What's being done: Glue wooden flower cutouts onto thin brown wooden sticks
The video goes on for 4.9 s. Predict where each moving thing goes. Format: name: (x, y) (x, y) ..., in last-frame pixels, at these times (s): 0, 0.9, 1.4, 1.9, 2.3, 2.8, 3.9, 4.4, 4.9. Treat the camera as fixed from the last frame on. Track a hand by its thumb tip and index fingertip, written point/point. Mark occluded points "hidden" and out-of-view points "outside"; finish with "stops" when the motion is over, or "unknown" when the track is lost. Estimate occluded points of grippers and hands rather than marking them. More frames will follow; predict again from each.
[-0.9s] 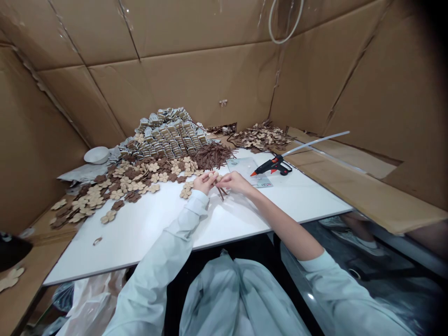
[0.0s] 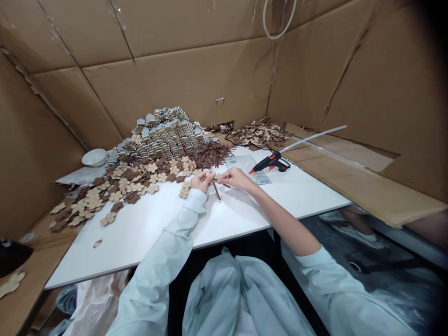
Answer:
wooden flower with brown stems attached: (214, 180) (215, 179) (213, 179) (213, 179) (215, 178) (213, 179) (217, 199) hidden hidden
right hand: (218, 181)/(220, 185) (218, 178)/(218, 182) (215, 180)/(217, 185) (217, 179)/(218, 183) (218, 179)/(218, 182) (216, 181)/(217, 184) (215, 194)/(213, 194) (236, 144)/(236, 139) (209, 167)/(211, 163)

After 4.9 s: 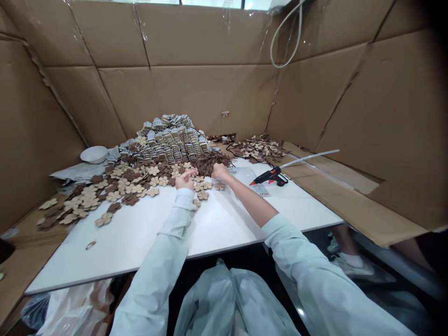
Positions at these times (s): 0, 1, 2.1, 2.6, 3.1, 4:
thin brown stick: hidden (208, 181) (215, 191) (236, 184) (237, 183) (226, 186)
left hand: (194, 181)/(195, 171) (200, 173)/(198, 173) (213, 182)/(209, 179) (219, 181)/(218, 182) (219, 183)/(215, 179) (219, 180)/(214, 178)
right hand: (211, 175)/(213, 171) (211, 184)/(211, 185) (212, 188)/(212, 192) (231, 177)/(233, 181) (234, 179)/(235, 182) (225, 180)/(223, 182)

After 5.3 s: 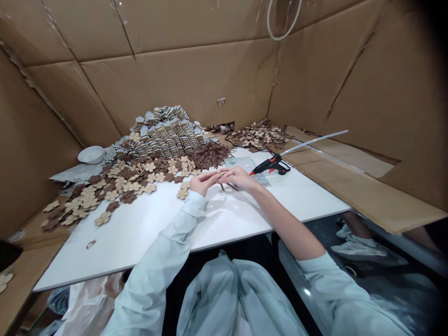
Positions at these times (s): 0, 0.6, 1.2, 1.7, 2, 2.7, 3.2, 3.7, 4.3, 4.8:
right hand: (219, 181)/(219, 183) (216, 183)/(217, 184) (219, 179)/(218, 181) (219, 180)/(219, 181) (216, 183)/(215, 181) (219, 181)/(219, 178) (219, 182)/(218, 179) (219, 179)/(220, 176) stops

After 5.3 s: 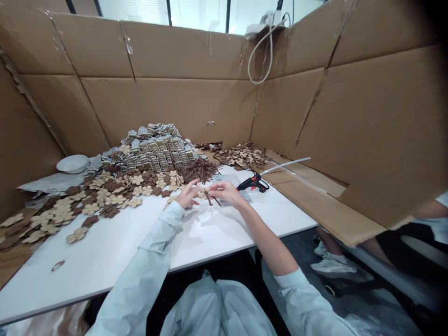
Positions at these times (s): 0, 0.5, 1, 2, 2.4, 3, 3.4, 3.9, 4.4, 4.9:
light wooden flower cutout: (202, 191) (235, 146) hidden hidden hidden hidden hidden hidden hidden hidden
thin brown stick: hidden hidden hidden hidden (191, 190) (187, 183) (189, 186) (200, 186) (202, 190) hidden
left hand: (199, 184)/(198, 180) (170, 186)/(173, 186) (176, 191)/(175, 191) (187, 192)/(187, 193) (190, 198)/(192, 194) (173, 187)/(174, 185) (190, 192)/(188, 179) (197, 182)/(198, 182) (200, 180)/(200, 185) (204, 200)/(204, 201)
right hand: (209, 195)/(209, 192) (233, 152)/(234, 147) (193, 186)/(187, 179) (194, 188)/(194, 186) (194, 191)/(194, 193) (193, 183)/(194, 183) (193, 186)/(192, 185) (206, 179)/(207, 177) (205, 190)/(205, 189) (251, 195)/(256, 188)

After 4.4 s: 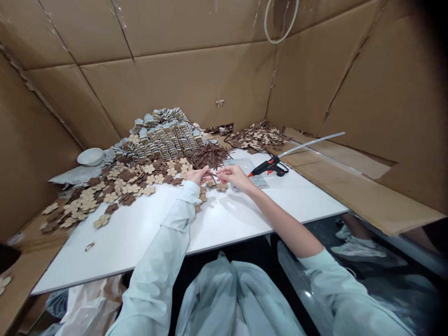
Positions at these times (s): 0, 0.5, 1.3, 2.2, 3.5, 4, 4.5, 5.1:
thin brown stick: (213, 175) hidden hidden hidden (216, 176) (205, 175) (202, 181) (205, 183)
black and orange hot glue gun: (268, 166) (267, 166) (246, 159) (235, 171) (264, 166) stops
left hand: (210, 166)/(211, 171) (215, 186)/(216, 187) (221, 194)/(224, 192) (217, 198)/(217, 199) (221, 163)/(216, 171) (208, 164)/(206, 169) (204, 168)/(202, 171) (207, 171)/(204, 172)
right hand: (216, 176)/(216, 175) (267, 179)/(272, 171) (246, 169)/(251, 160) (245, 176)/(240, 168) (255, 176)/(256, 171) (203, 175)/(203, 178) (201, 179)/(202, 184) (209, 181)/(209, 186)

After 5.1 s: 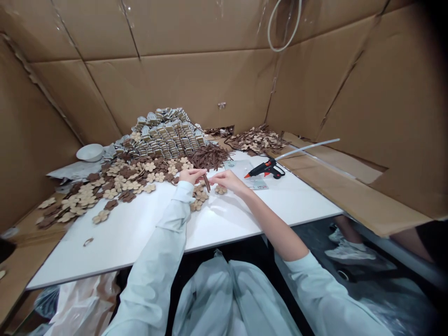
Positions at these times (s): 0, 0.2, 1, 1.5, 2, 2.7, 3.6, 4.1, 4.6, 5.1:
light wooden flower cutout: (221, 189) (221, 189) (221, 189) (221, 190) (217, 183) (221, 181) (223, 183) (223, 184) (220, 180) (220, 181)
thin brown stick: (206, 182) (208, 183) (215, 180) (237, 178) (228, 187) (229, 194) (229, 195) (227, 194) (222, 192) (224, 193)
left hand: (208, 170)/(206, 171) (209, 170)/(206, 171) (213, 168)/(212, 168) (220, 188)/(217, 188) (214, 182)/(212, 182) (221, 176)/(220, 176) (229, 181)/(222, 175) (227, 179)/(222, 179) (223, 177)/(219, 176) (224, 180)/(223, 177)
right hand: (210, 180)/(210, 185) (209, 183)/(210, 186) (213, 178)/(213, 181) (237, 176)/(236, 177) (226, 184)/(224, 185) (226, 189)/(224, 189) (225, 191)/(224, 193) (224, 191)/(225, 193) (227, 185)/(225, 188) (224, 184)/(223, 187)

